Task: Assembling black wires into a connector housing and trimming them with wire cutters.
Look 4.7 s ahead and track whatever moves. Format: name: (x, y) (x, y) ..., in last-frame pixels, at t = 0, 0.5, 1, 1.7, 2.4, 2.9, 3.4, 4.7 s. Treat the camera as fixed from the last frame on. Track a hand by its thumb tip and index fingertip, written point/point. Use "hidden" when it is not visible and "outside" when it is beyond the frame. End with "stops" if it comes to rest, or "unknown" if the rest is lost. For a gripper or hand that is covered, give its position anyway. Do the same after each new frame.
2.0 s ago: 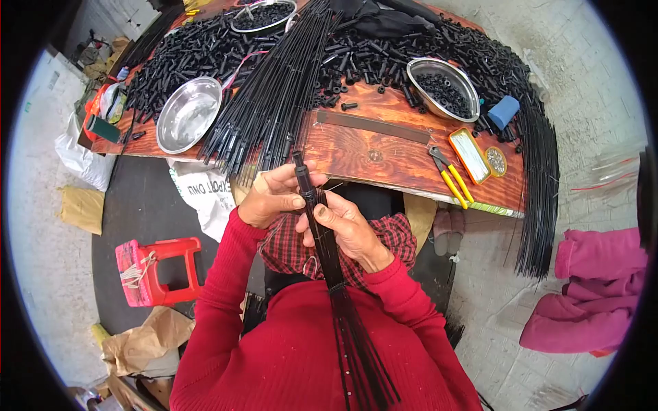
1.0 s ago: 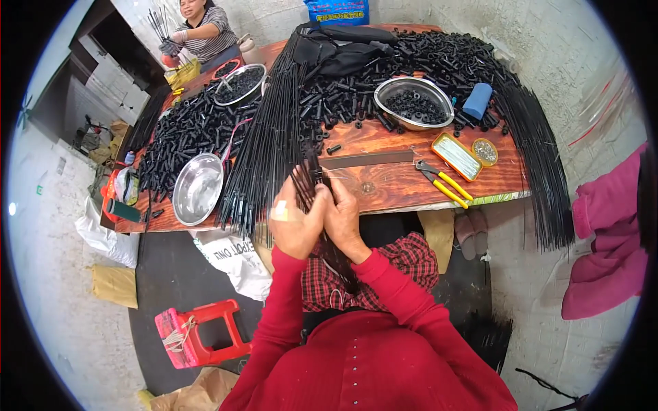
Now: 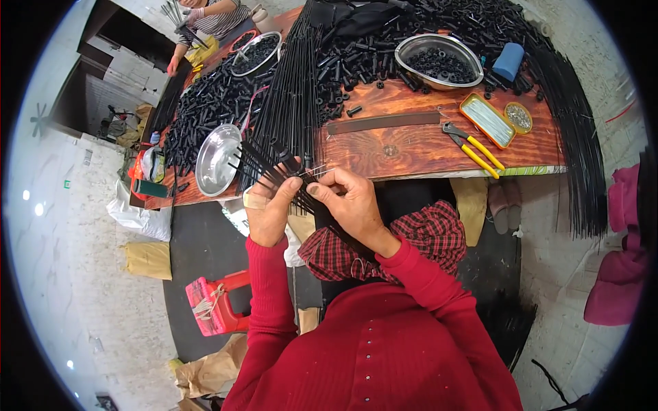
left hand: (295, 180)/(292, 161) (292, 185)/(291, 166) (296, 183)/(296, 161) (299, 192)/(293, 168) (292, 188)/(294, 159) (303, 186)/(298, 160) (293, 196)/(289, 166) (314, 183)/(308, 159)
right hand: (312, 189)/(320, 189) (309, 188)/(317, 194) (307, 189)/(314, 192) (303, 196)/(316, 191) (302, 195)/(317, 191) (301, 194)/(321, 190) (308, 201)/(315, 195) (330, 185)/(333, 175)

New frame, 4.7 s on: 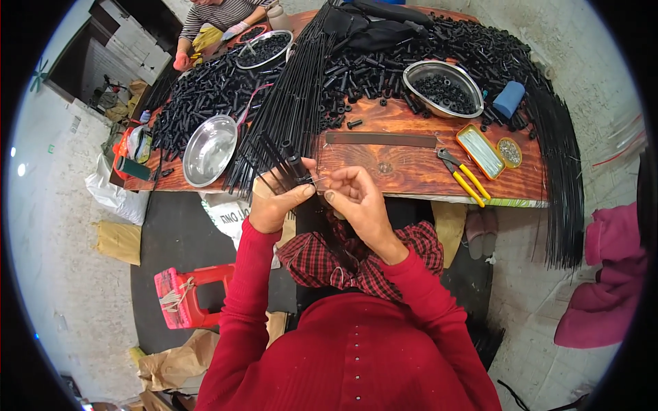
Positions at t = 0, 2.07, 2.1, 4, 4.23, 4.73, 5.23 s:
black wire rib bundle with plastic connector: (311, 206) (319, 206) (320, 206) (310, 217) (309, 217) (304, 223) (298, 222)
yellow-handled wire cutters: (460, 173) (460, 173) (460, 173) (369, 187) (372, 189) (363, 197) (357, 197)
left hand: (312, 190)/(309, 164) (322, 185)/(320, 162) (322, 184)/(320, 161) (323, 213)/(319, 179) (322, 215)/(322, 185) (314, 224)/(319, 199) (307, 225)/(314, 199)
right hand: (327, 194)/(330, 184) (331, 187)/(333, 182) (332, 187)/(334, 181) (387, 197)/(376, 184) (378, 209)/(381, 187) (367, 220)/(379, 195) (355, 219)/(368, 199)

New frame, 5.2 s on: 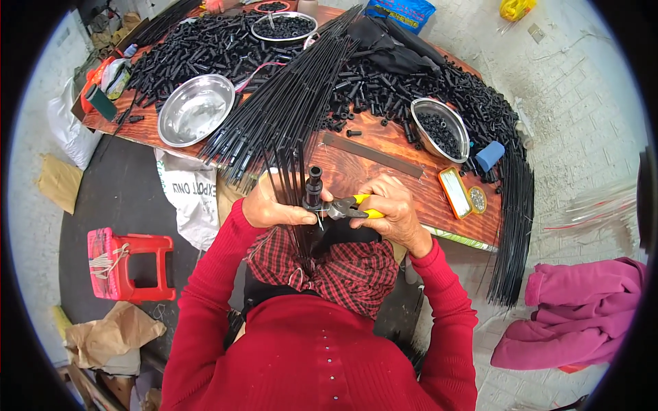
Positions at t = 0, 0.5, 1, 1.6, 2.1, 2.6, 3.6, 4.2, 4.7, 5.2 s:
yellow-handled wire cutters: (358, 207) (389, 196) (361, 193) (369, 192) (380, 206) (374, 198) (374, 228) (376, 234) (379, 225) (376, 222)
left hand: (311, 224)/(321, 199) (321, 209)/(325, 183) (324, 211)/(326, 181) (328, 207)/(329, 181) (325, 204)/(325, 177) (323, 202)/(321, 174) (323, 212)/(327, 185) (322, 214)/(324, 190) (319, 208)/(323, 185) (317, 204)/(320, 182)
right hand: (351, 228)/(367, 211) (372, 214)/(382, 200) (341, 208)/(344, 188) (359, 211)/(353, 203) (394, 219)/(378, 201) (382, 210)/(373, 191) (370, 212)/(386, 244) (369, 221)/(378, 258) (386, 216)/(386, 254) (386, 223)/(382, 252)

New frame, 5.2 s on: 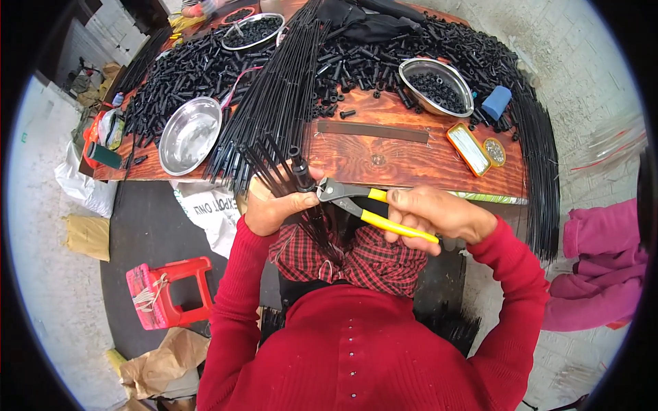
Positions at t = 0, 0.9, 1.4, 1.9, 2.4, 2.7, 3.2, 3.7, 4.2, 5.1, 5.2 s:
yellow-handled wire cutters: (368, 206) (358, 221) (378, 192) (336, 188) (345, 177) (349, 183) (365, 204) (362, 199) (366, 216) (368, 224) (367, 229)
left hand: (314, 197)/(312, 175) (310, 210)/(313, 185) (311, 201)/(314, 169) (314, 200)/(312, 172) (317, 199)/(314, 173) (311, 206)/(309, 177) (312, 208)/(312, 181) (312, 205)/(310, 177) (312, 214)/(316, 185) stops
right hand: (387, 202)/(393, 232) (386, 214)/(367, 252) (378, 213)/(372, 213) (327, 208)/(335, 189) (334, 190)/(336, 179) (346, 203)/(341, 198) (376, 216)/(368, 200) (383, 207)/(374, 190) (370, 229)/(377, 232) (384, 220)/(379, 252) (387, 212)/(384, 269)

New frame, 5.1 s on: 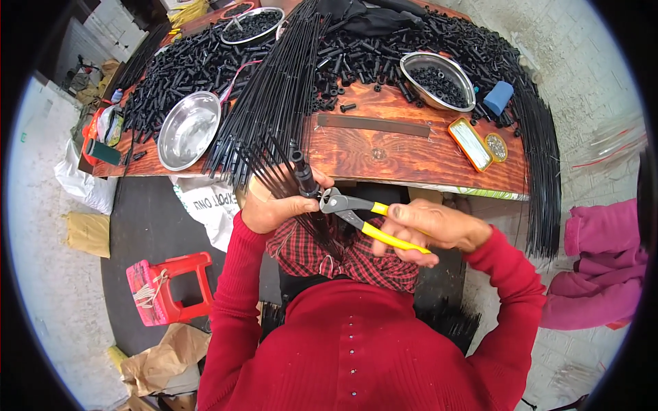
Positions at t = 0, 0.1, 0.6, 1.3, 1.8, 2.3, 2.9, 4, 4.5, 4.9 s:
black wire rib bundle with plastic connector: (308, 208) (312, 208) (311, 209) (309, 208) (309, 210) (308, 200) (313, 188) (318, 180) (320, 176) (330, 183)
yellow-handled wire cutters: (370, 218) (369, 223) (371, 218) (370, 216) (365, 229) (371, 208) (376, 197) (501, 144) (495, 138) (495, 145)
left hand: (316, 205)/(318, 177) (318, 208)/(320, 179) (318, 209)/(320, 178) (319, 211)/(320, 182) (319, 216)/(324, 185) (315, 197)/(319, 166) (322, 178)/(323, 154) (309, 156)/(317, 144) (314, 150)/(320, 139) (329, 159)/(335, 149)
right hand: (386, 215)/(381, 247) (390, 206)/(386, 264) (392, 218)/(394, 234) (393, 223)/(390, 233) (388, 217)/(380, 265) (384, 222)/(376, 225) (390, 216)/(373, 200) (497, 149)/(502, 149) (494, 145)/(498, 143) (497, 149)/(498, 143)

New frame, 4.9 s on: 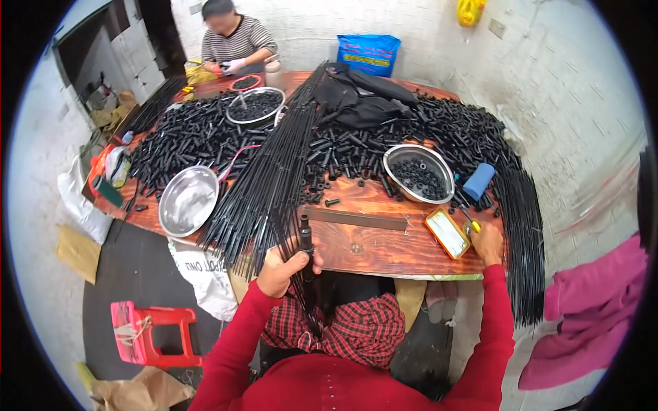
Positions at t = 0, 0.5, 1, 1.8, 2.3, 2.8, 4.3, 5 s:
black wire rib bundle with plastic connector: (305, 272) (305, 267) (304, 278) (316, 282) (308, 281) (304, 277) (309, 276) (309, 276)
yellow-handled wire cutters: (473, 225) (486, 220) (491, 229) (376, 271) (352, 297) (341, 294) (354, 255) (355, 254)
left hand: (305, 253)/(312, 243) (308, 252)/(319, 240) (301, 261)/(311, 245) (332, 284)/(332, 258) (327, 282)/(324, 256) (326, 278)/(322, 253) (314, 277)/(326, 250) (315, 275)/(326, 250)
right hand: (474, 230)/(476, 223) (482, 226)/(487, 224) (480, 230)/(476, 235) (346, 284)/(348, 279) (341, 289)/(335, 282) (340, 283)/(339, 274) (330, 264)/(327, 269) (329, 265)/(327, 268)

